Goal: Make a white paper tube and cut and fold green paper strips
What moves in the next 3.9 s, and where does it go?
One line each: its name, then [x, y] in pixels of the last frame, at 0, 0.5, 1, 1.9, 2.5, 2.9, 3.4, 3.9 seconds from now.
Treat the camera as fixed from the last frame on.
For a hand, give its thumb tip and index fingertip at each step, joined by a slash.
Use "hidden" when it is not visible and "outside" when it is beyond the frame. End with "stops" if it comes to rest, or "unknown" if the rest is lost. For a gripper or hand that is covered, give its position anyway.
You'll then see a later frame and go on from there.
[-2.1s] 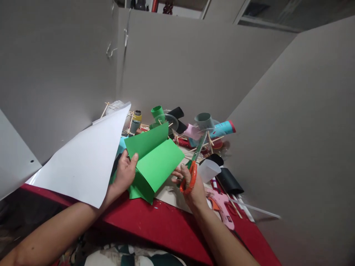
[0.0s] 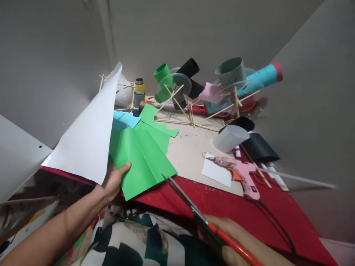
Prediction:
folded green paper sheet: [141, 161] [144, 169] [149, 170] [151, 166] stops
scissors with orange and green handles: [204, 220] [210, 241] [210, 236] [216, 232] [215, 231] [218, 236] [217, 234] [215, 229]
left hand: [133, 162]/[130, 154] [140, 172]/[135, 164] [148, 173]/[145, 165] [156, 170]/[152, 160] [152, 171]/[150, 162] [152, 175]/[152, 168] [158, 174]/[157, 169] [156, 172]/[155, 166]
right hand: [216, 252]/[201, 227] outside/[209, 256] [208, 255]/[204, 247] [214, 244]/[210, 250] [215, 245]/[219, 261] [229, 262]/[208, 250] [219, 255]/[210, 250] [214, 244]/[214, 256]

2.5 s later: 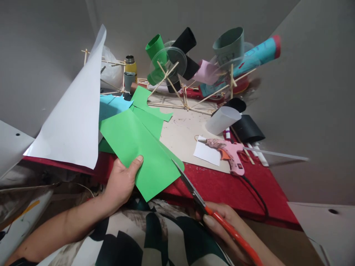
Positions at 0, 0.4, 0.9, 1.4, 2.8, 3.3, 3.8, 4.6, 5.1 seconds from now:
folded green paper sheet: [143, 151] [143, 153] [146, 153] [145, 151] [157, 158] [158, 159] [155, 154] [151, 157] [149, 156]
scissors with orange and green handles: [203, 205] [206, 209] [205, 207] [203, 203] [205, 207] [197, 202] [202, 194] [195, 187] [196, 186]
left hand: [144, 154]/[142, 147] [144, 159]/[143, 152] [149, 157]/[149, 153] [148, 155]/[147, 150] [120, 132]/[116, 144] [134, 140]/[132, 143] [146, 132]/[147, 133] [149, 136]/[150, 139] [147, 135]/[148, 138]
right hand: [203, 216]/[206, 228] [215, 229]/[197, 220] [206, 224]/[198, 221] [202, 215]/[201, 225] [201, 224]/[213, 224] [195, 221]/[205, 220] [200, 205]/[214, 217] [196, 195]/[204, 213] [194, 191]/[195, 210]

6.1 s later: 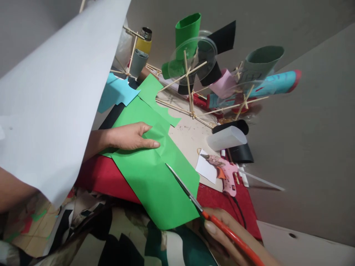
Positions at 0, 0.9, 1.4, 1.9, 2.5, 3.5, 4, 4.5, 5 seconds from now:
folded green paper sheet: [158, 174] [161, 176] [161, 177] [161, 178] [163, 176] [166, 173] stops
scissors with orange and green handles: [202, 211] [202, 209] [202, 211] [208, 214] [197, 204] [199, 200] stops
left hand: [161, 148]/[158, 150] [157, 161]/[164, 151] [156, 161]/[165, 150] [155, 162]/[167, 151] [157, 164]/[168, 153] [162, 151]/[160, 153] [162, 153]/[160, 155] [162, 153]/[159, 155] [162, 156]/[157, 157]
right hand: [203, 221]/[211, 239] [206, 225]/[196, 219] [209, 224]/[217, 239] [214, 232]/[227, 256] [196, 214]/[205, 234] [200, 207]/[205, 231] [199, 208]/[205, 228] [198, 209]/[204, 228] [198, 212]/[206, 229]

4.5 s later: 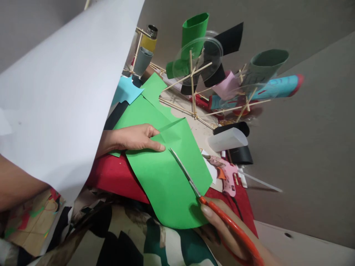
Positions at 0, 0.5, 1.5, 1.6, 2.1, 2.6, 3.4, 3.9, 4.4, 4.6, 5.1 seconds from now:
folded green paper sheet: [171, 173] [171, 173] [171, 175] [172, 175] [171, 176] [171, 175] [169, 167] [191, 130] [192, 133] [204, 138] [196, 138]
scissors with orange and green handles: [201, 199] [201, 199] [201, 195] [200, 195] [199, 193] [196, 191] [192, 178] [212, 160] [229, 173] [225, 178] [244, 193]
green paper offcut: hidden hidden hidden hidden hidden hidden hidden [152, 143] [124, 110] [110, 93] [110, 93]
left hand: [167, 152]/[162, 154] [166, 155]/[161, 156] [169, 153]/[161, 157] [169, 154]/[160, 158] [171, 151]/[159, 156] [172, 153]/[160, 160] [167, 149]/[158, 156] [147, 101]/[140, 108] unknown
right hand: [200, 207]/[205, 227] [200, 211]/[207, 227] [198, 205]/[203, 218] [197, 205]/[200, 216] [194, 200]/[201, 216] [192, 201]/[197, 213] [185, 189]/[194, 196] [211, 163]/[193, 174] [227, 178]/[200, 186] [226, 182]/[199, 191] [257, 217]/[212, 201]

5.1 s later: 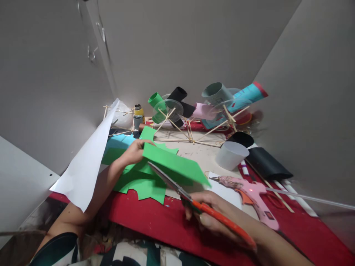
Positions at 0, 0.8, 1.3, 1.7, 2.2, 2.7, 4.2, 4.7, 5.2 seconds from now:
folded green paper sheet: [175, 166] [165, 151] [177, 170] [179, 182] [180, 186] [178, 170] [179, 156] [157, 170] [152, 177]
scissors with orange and green handles: [193, 202] hidden hidden [194, 169] stops
left hand: [155, 152]/[155, 150] [145, 151]/[146, 151] [155, 162]/[156, 165] [152, 166]/[156, 163] [151, 163]/[152, 165] [154, 161]/[151, 165] [152, 161]/[151, 172] [134, 180]/[135, 182] [132, 189]/[138, 190]
right hand: [197, 219]/[194, 222] [196, 173]/[198, 174] [198, 172]/[195, 169] [203, 174]/[200, 171] [207, 170]/[209, 177] [207, 164]/[199, 159] [207, 165]/[206, 173] [191, 184]/[186, 178] [180, 191]/[177, 193]

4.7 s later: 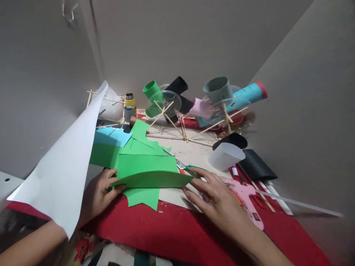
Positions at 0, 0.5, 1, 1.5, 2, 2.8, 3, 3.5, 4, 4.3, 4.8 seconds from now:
folded green paper sheet: [151, 173] [145, 182] [147, 179] [145, 178] [146, 180] [142, 171] stops
left hand: [124, 186]/[124, 187] [120, 197]/[127, 197] [126, 182]/[128, 176] [126, 181]/[128, 164] unknown
right hand: [188, 189]/[182, 183] [177, 199]/[173, 201] [172, 175]/[173, 178] [177, 176]/[169, 172] [174, 176]/[162, 162] [172, 170]/[167, 163] [150, 199]/[150, 180] [159, 209]/[165, 187] [163, 208]/[168, 188] stops

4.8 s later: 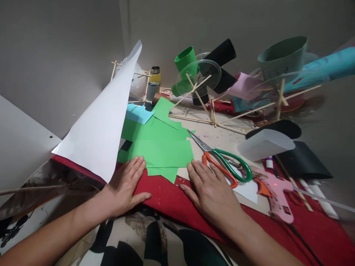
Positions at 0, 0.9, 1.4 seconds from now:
folded green paper sheet: [162, 148] [172, 147] [164, 152]
left hand: [149, 193]/[147, 163] [164, 144]/[152, 135] [171, 156]/[164, 140]

